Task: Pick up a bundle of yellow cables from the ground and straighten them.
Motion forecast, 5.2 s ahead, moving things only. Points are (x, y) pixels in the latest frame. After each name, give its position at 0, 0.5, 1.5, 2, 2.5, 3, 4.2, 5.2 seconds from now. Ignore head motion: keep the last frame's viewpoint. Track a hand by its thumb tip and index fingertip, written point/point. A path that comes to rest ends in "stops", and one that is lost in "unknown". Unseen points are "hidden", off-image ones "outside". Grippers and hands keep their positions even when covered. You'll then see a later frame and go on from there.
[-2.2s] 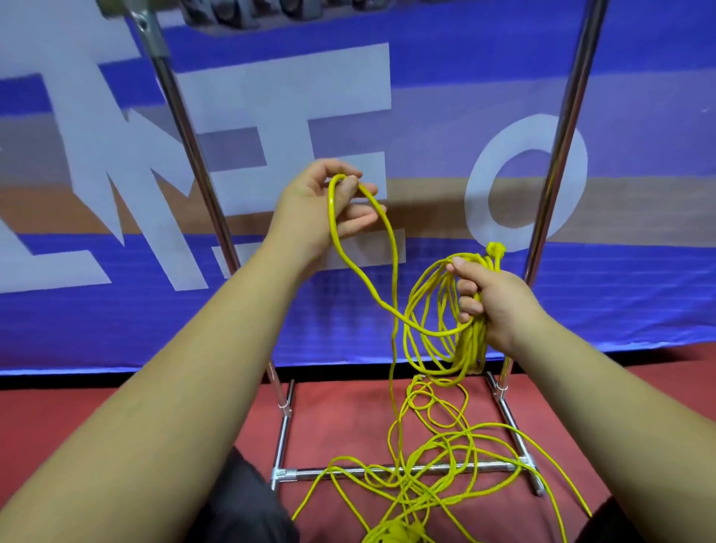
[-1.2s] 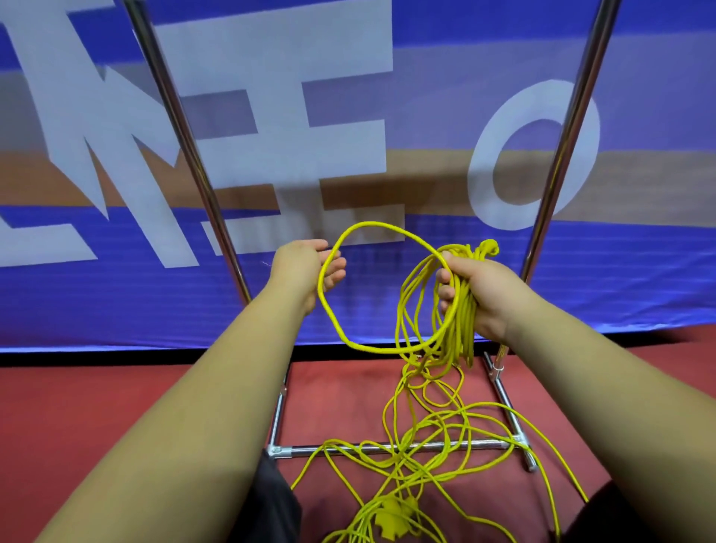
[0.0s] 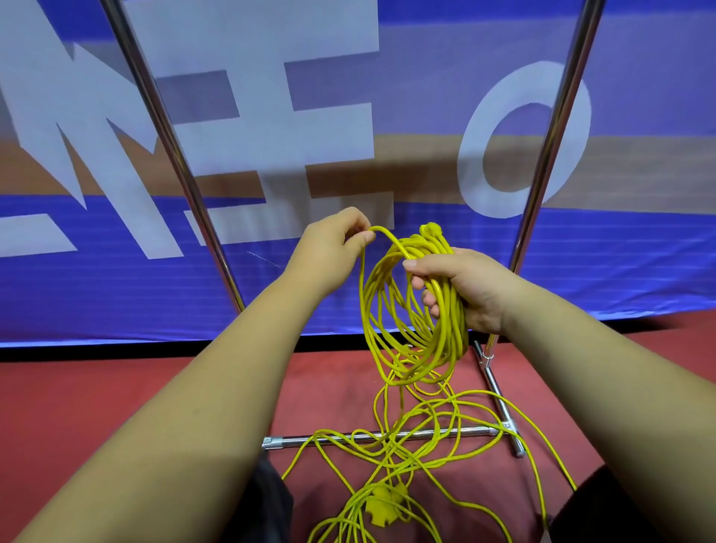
yellow extension cord with cube socket: (414, 308) (418, 313) (418, 305) (419, 302) (445, 306) (447, 295) (411, 291) (439, 285)
left hand: (369, 233)/(367, 235) (399, 296)/(389, 242) (383, 263)/(395, 244) (399, 266)/(395, 243) (402, 441)/(412, 398) (371, 468)/(372, 469) (363, 247)/(371, 250) (328, 324)/(343, 329)
right hand: (403, 267)/(415, 277) (405, 252)/(416, 263) (420, 282)/(423, 275) (419, 267)/(431, 260) (444, 266)/(451, 265) (458, 253)/(458, 250) (414, 255)/(422, 265) (447, 235)/(456, 240)

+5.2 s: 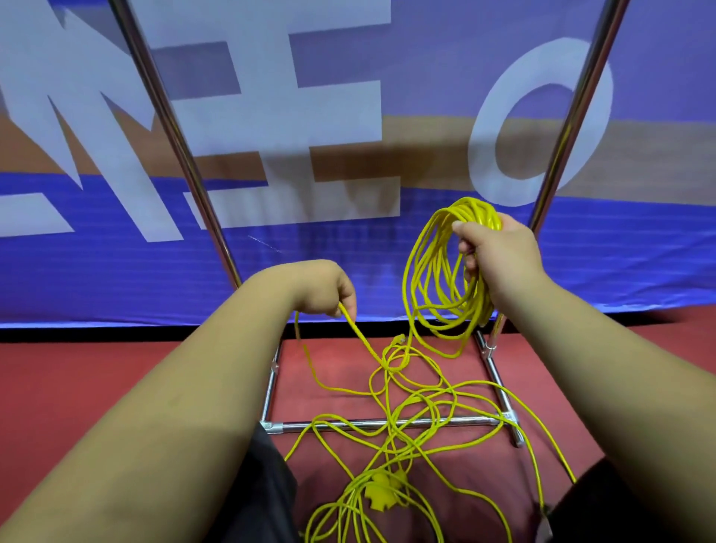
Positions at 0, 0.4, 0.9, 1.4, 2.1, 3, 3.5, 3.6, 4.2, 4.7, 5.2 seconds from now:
yellow extension cord with cube socket: (447, 274) (444, 274) (451, 271) (430, 268) (449, 268) (417, 294) (395, 303) (394, 306) (426, 287) (431, 271) (449, 271)
left hand: (331, 313)/(347, 318) (319, 315)/(325, 309) (359, 374)/(339, 370) (396, 414)/(411, 407) (360, 365)/(344, 367) (386, 255)/(388, 258) (368, 241)/(370, 243) (368, 242)/(370, 244) (381, 347)/(389, 327) (390, 364)/(393, 329) (385, 295)/(370, 308)
right hand: (457, 223)/(467, 229) (456, 223)/(466, 232) (482, 216)/(490, 221) (460, 209)/(475, 217) (474, 209)/(489, 214) (412, 259)/(424, 265) (387, 278)/(385, 264) (384, 282)/(384, 268) (436, 233)/(434, 242) (457, 196)/(466, 219) (468, 201)/(482, 217)

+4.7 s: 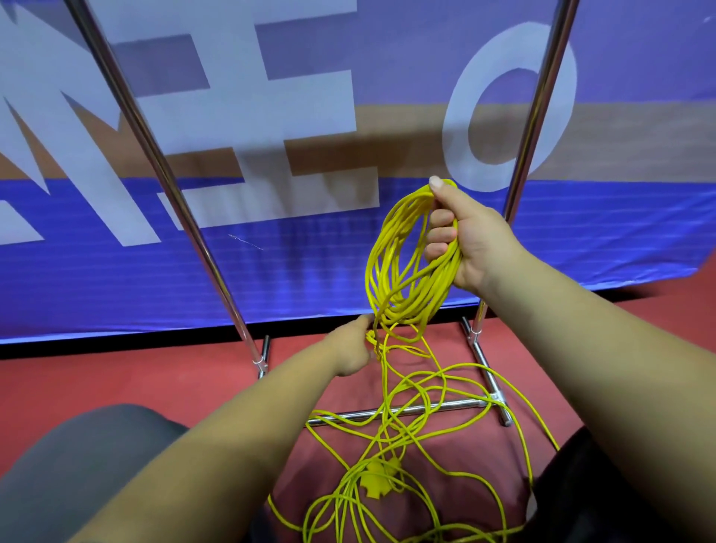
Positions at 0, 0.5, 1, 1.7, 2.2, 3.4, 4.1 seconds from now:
yellow extension cord with cube socket: (411, 257) (428, 256) (424, 272) (423, 305) (415, 307) (392, 304) (415, 278)
left hand: (377, 352)/(378, 318) (367, 284)/(353, 298) (330, 237)/(335, 237) (322, 276)/(343, 275) (333, 218)/(358, 211) (336, 276)/(351, 276) (358, 416)/(380, 411)
right hand: (431, 181)/(440, 203) (442, 185)/(455, 200) (427, 205)/(442, 215) (420, 264)/(421, 265) (406, 284)/(398, 280) (388, 254)/(397, 258) (430, 213)/(446, 219)

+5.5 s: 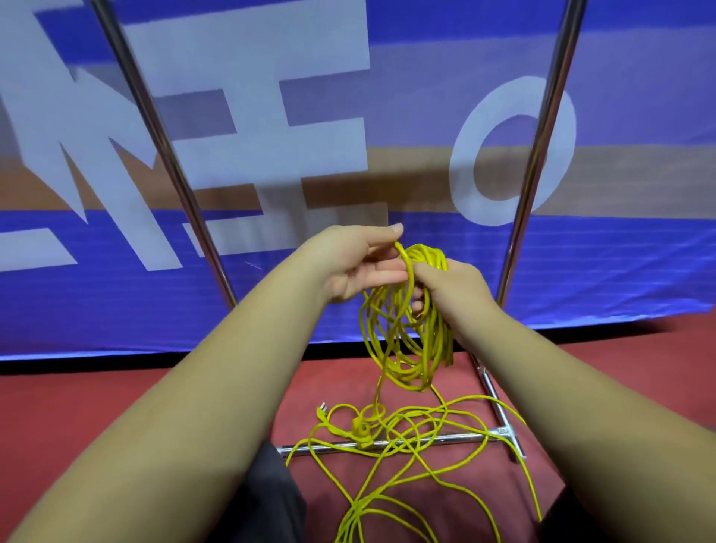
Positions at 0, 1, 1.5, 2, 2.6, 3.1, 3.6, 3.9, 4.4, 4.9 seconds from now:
yellow extension cord with cube socket: (407, 316) (398, 325) (420, 301) (428, 306) (419, 312) (410, 316) (400, 307) (444, 289) (416, 331) (394, 362)
left hand: (403, 236)/(401, 247) (353, 295)/(361, 311) (392, 327)/(382, 337) (375, 257)/(379, 269) (392, 365)/(379, 362) (387, 400)/(393, 402) (364, 402)/(363, 408) (353, 319)/(348, 339) (354, 287)/(376, 264) (319, 268)/(327, 259)
right hand: (405, 270)/(407, 282) (387, 272)/(387, 283) (423, 233)/(433, 253) (434, 244)/(441, 256) (417, 258)/(422, 269) (410, 257)/(410, 270) (415, 239)/(403, 244) (428, 228)/(428, 243) (394, 291)/(400, 296) (368, 294)/(370, 318)

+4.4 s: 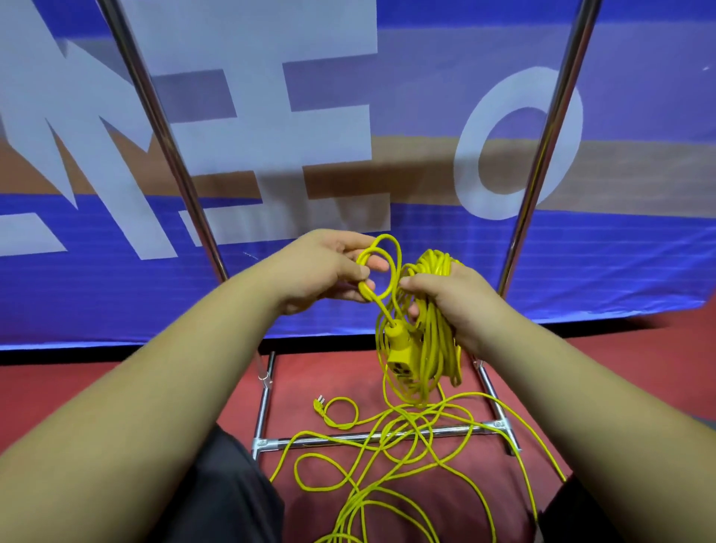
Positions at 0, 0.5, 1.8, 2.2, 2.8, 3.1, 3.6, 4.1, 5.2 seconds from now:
yellow extension cord with cube socket: (423, 325) (399, 355) (396, 358) (403, 348) (409, 315) (420, 314) (411, 319) (388, 335) (411, 303)
left hand: (361, 279)/(383, 256) (323, 259)/(331, 250) (360, 267)/(363, 277) (380, 299)/(386, 274) (314, 286)/(327, 285) (339, 272)/(349, 259) (369, 264)/(366, 255) (334, 238)/(336, 245) (390, 325)/(368, 312)
right hand: (402, 283)/(407, 288) (376, 286)/(376, 310) (390, 273)/(383, 303) (395, 265)/(372, 292) (415, 260)/(424, 270) (416, 259)/(423, 270) (402, 272)/(409, 283) (380, 308)/(372, 304) (405, 268)/(399, 271)

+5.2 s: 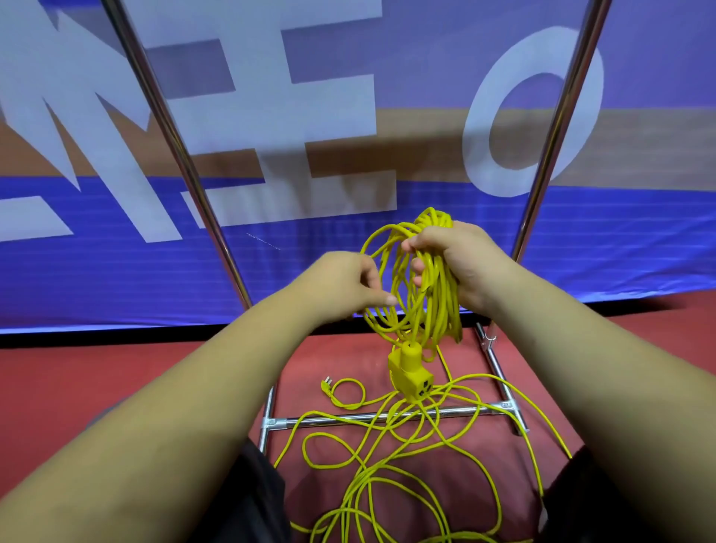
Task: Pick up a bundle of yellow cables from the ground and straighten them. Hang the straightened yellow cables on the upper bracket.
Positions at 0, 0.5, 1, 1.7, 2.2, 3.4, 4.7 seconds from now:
yellow extension cord with cube socket: (416, 282) (403, 321) (385, 273) (374, 281) (373, 279) outside outside
left hand: (395, 304)/(373, 292) (373, 293)/(387, 269) (357, 220)/(356, 221) (341, 235)/(342, 236) (352, 251)/(340, 214) outside outside
right hand: (410, 246)/(404, 249) (398, 266)/(401, 279) (400, 245)/(403, 235) (403, 264)/(415, 261) (388, 247)/(398, 241) outside outside

